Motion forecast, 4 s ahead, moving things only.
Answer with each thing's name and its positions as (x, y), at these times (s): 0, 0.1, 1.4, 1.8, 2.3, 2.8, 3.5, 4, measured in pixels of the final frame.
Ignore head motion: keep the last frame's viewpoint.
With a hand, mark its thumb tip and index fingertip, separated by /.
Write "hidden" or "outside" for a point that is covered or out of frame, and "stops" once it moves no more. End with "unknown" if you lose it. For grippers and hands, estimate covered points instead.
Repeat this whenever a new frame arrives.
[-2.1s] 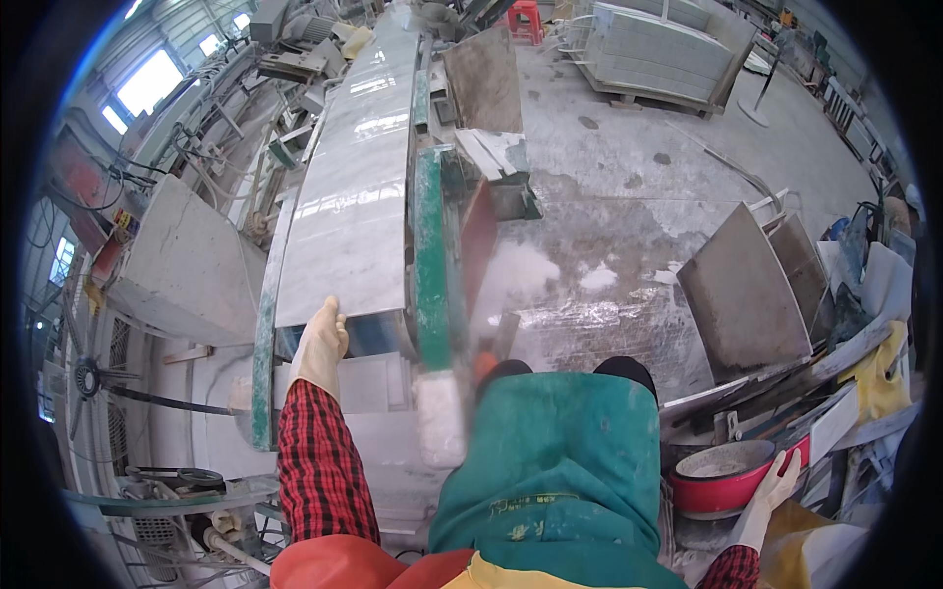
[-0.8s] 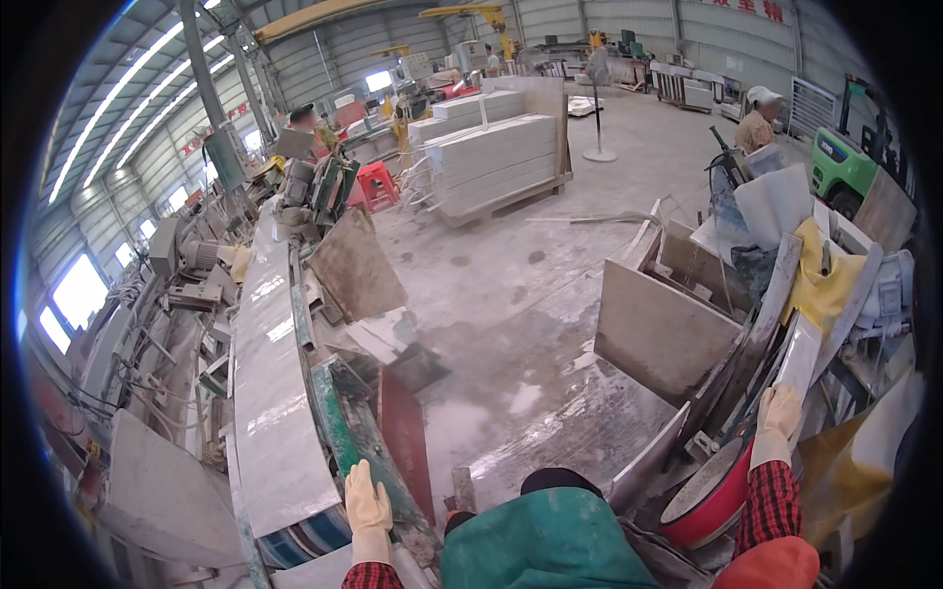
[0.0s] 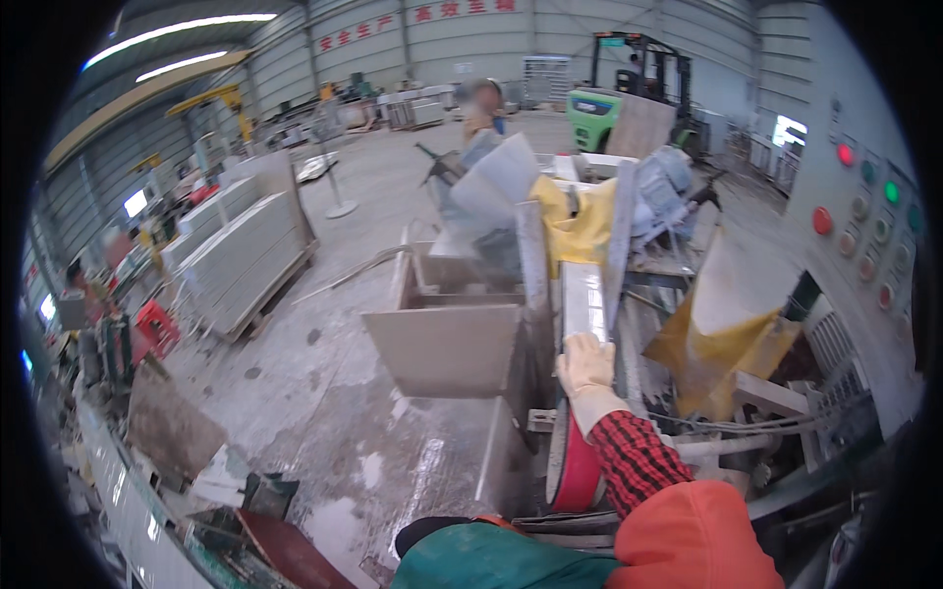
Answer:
white marble tile: (585, 317) (583, 315) (586, 328) (585, 334) (587, 339) (582, 359) (575, 381) (586, 380)
left hand: outside outside outside outside outside outside outside outside/(282, 585)
right hand: (567, 356)/(572, 344) (563, 357)/(569, 345) (561, 375)/(568, 360) (562, 388)/(570, 373) (562, 383)/(571, 363) (562, 355)/(571, 336) (560, 341)/(569, 324) (564, 415)/(584, 384)

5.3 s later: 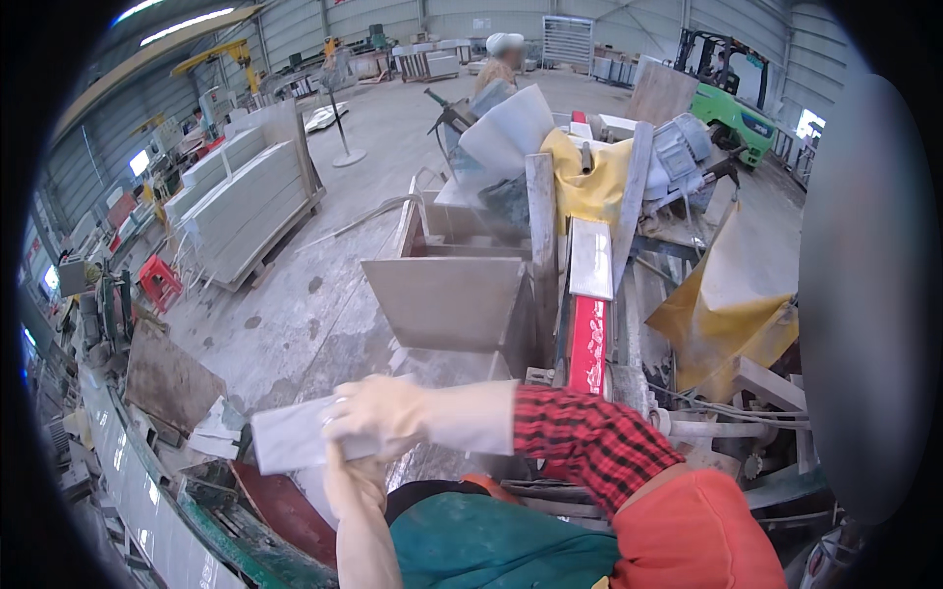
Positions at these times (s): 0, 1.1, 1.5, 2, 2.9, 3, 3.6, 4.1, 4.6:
white marble tile: (321, 431) outside outside outside outside stops
white marble tile: (591, 259) (596, 262) (597, 267) (593, 276) (582, 270) (596, 269) (590, 271) (591, 276) (591, 280)
left hand: (325, 444)/(340, 425) outside outside outside outside (267, 567)/(248, 557) (280, 566)/(264, 554) stops
right hand: (378, 450)/(337, 435) (580, 310)/(583, 293) (581, 320)/(585, 302) (576, 333)/(579, 314) (562, 305)/(576, 309) (574, 305)/(585, 303) (569, 314)/(575, 302) (567, 320)/(574, 307) (567, 328)/(574, 313)

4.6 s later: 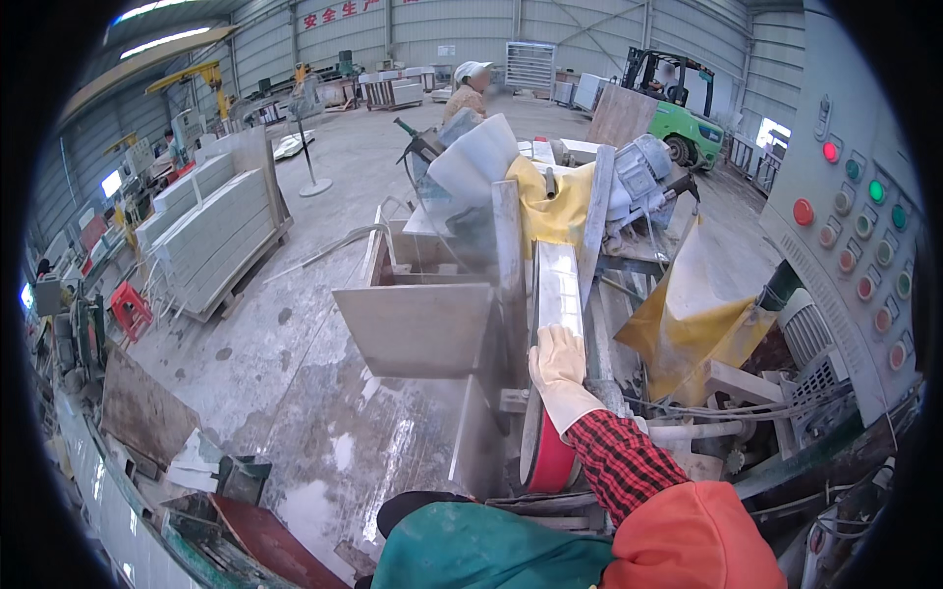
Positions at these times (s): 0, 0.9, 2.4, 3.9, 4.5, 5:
white marble tile: (558, 302) (558, 342) (214, 532) outside outside outside
left hand: outside/(260, 586) outside/(262, 587) (237, 543)/(226, 526) outside outside outside
right hand: (538, 349)/(544, 334) (539, 384)/(563, 353) (280, 530)/(242, 528) (545, 341)/(547, 318) (542, 351)/(545, 328) (541, 337)/(545, 314)

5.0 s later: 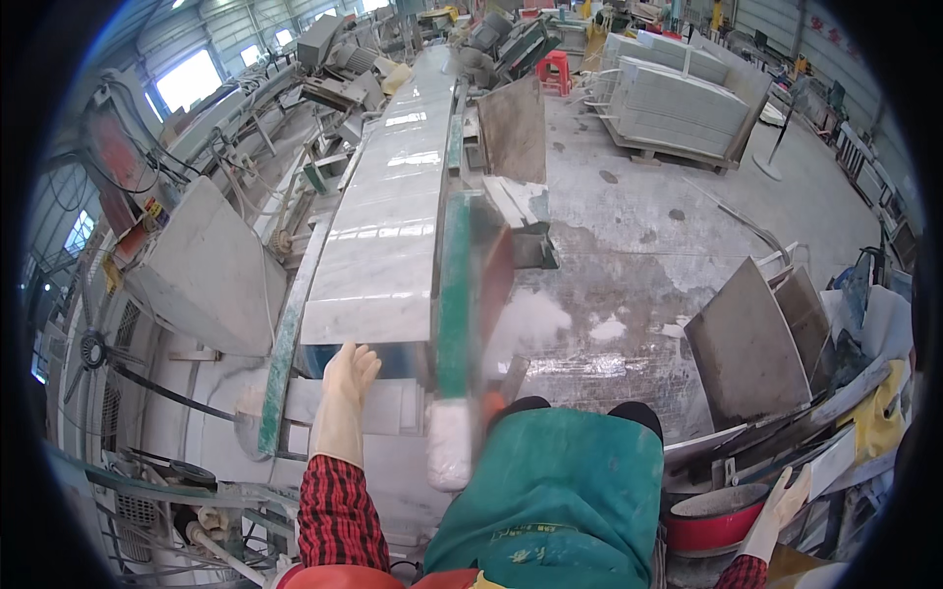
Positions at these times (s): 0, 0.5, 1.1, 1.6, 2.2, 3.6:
left hand: (350, 342)/(358, 345) (473, 352)/(472, 321) (471, 351)/(474, 322) stops
right hand: (793, 472)/(809, 465) (803, 456)/(815, 457) (812, 462)/(817, 466) (806, 465)/(815, 464) (800, 467)/(809, 466) (790, 475)/(797, 473)

